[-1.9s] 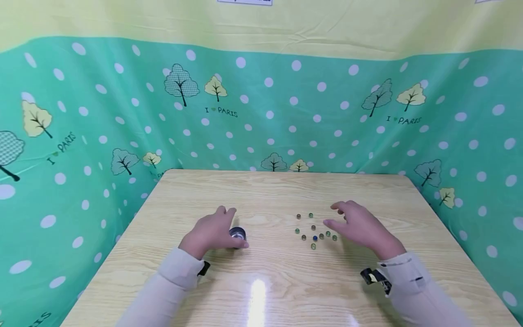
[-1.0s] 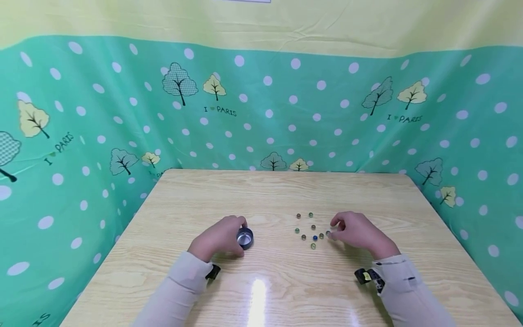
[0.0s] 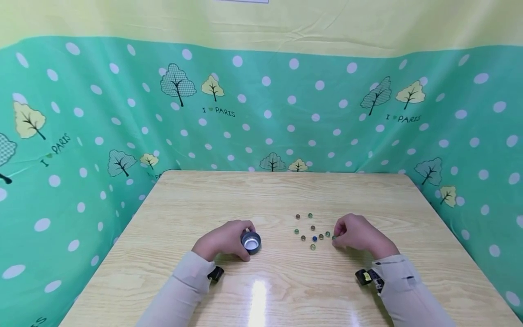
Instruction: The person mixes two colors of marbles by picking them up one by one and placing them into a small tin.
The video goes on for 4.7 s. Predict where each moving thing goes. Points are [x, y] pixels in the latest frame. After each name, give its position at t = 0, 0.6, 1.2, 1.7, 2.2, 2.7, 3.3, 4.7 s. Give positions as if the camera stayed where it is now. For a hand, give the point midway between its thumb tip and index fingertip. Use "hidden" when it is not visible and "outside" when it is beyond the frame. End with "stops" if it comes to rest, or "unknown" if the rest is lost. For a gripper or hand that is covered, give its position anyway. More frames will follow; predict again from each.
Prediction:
green glass marble: [334, 238] [334, 236] [324, 230] [311, 227] [294, 227] [280, 230] [270, 237] [267, 242]
right hand: [334, 244] [333, 241] [323, 235] [309, 231] [291, 232] [277, 234] [266, 242] [264, 244]

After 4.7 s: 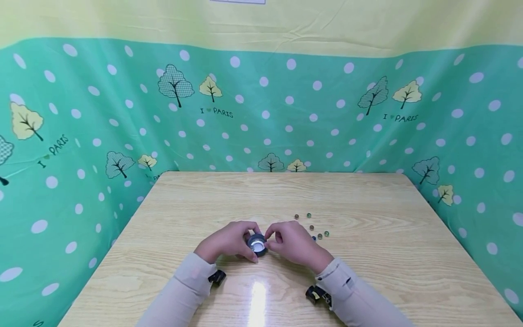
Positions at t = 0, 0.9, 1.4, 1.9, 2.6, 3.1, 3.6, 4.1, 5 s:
green glass marble: [266, 242] [253, 244] stops
brown glass marble: [311, 227] [311, 227] [311, 227] [311, 227] [311, 227] [311, 228] [309, 225] [301, 225] [287, 228]
right hand: [262, 244] [278, 229] [289, 223] [301, 219] [309, 227] [310, 230] [308, 228] [300, 227] [283, 233]

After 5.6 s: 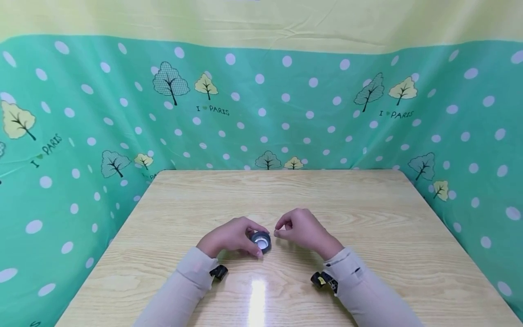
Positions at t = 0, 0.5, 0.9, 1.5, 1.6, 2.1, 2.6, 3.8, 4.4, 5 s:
brown glass marble: [275, 231] [269, 235] [267, 237] [266, 239] [267, 239] [262, 241] stops
right hand: [272, 236] [265, 240] [263, 243] [263, 244] [263, 243] [269, 235] [283, 220] [297, 225] [297, 236] [298, 236]

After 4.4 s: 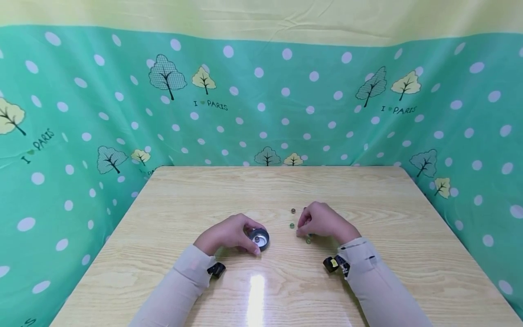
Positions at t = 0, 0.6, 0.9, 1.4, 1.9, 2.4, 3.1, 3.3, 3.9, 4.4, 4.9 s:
brown glass marble: [298, 232] [299, 233] [298, 232] [291, 224] [283, 223] [274, 229] [268, 234] [267, 236] [264, 238] stops
right hand: [296, 234] [297, 234] [296, 233] [288, 227] [279, 228] [272, 233] [264, 239] [263, 239] stops

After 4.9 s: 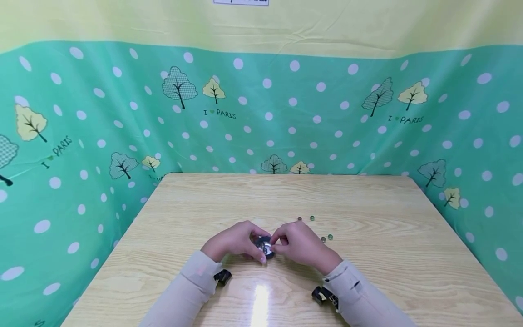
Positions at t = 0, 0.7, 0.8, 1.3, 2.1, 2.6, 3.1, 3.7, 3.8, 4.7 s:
dark blue glass marble: hidden hidden hidden hidden [316, 242] [315, 241] [309, 234] [302, 234] [300, 235] [289, 238]
right hand: [268, 249] [290, 243] [293, 242] [305, 242] [312, 245] [312, 244] [307, 239] [299, 240] [296, 241] [285, 242]

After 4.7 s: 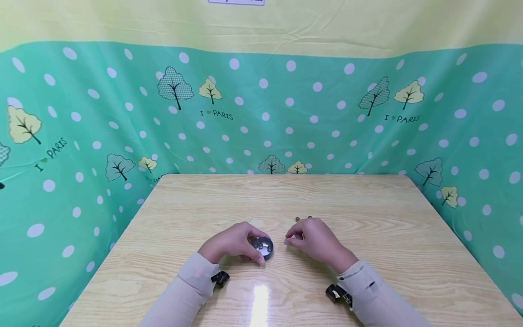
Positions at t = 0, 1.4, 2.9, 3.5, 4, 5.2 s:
dark blue glass marble: [287, 239] [272, 244] hidden hidden hidden hidden
right hand: [283, 243] [269, 247] [296, 240] [306, 239] [311, 246] [311, 254]

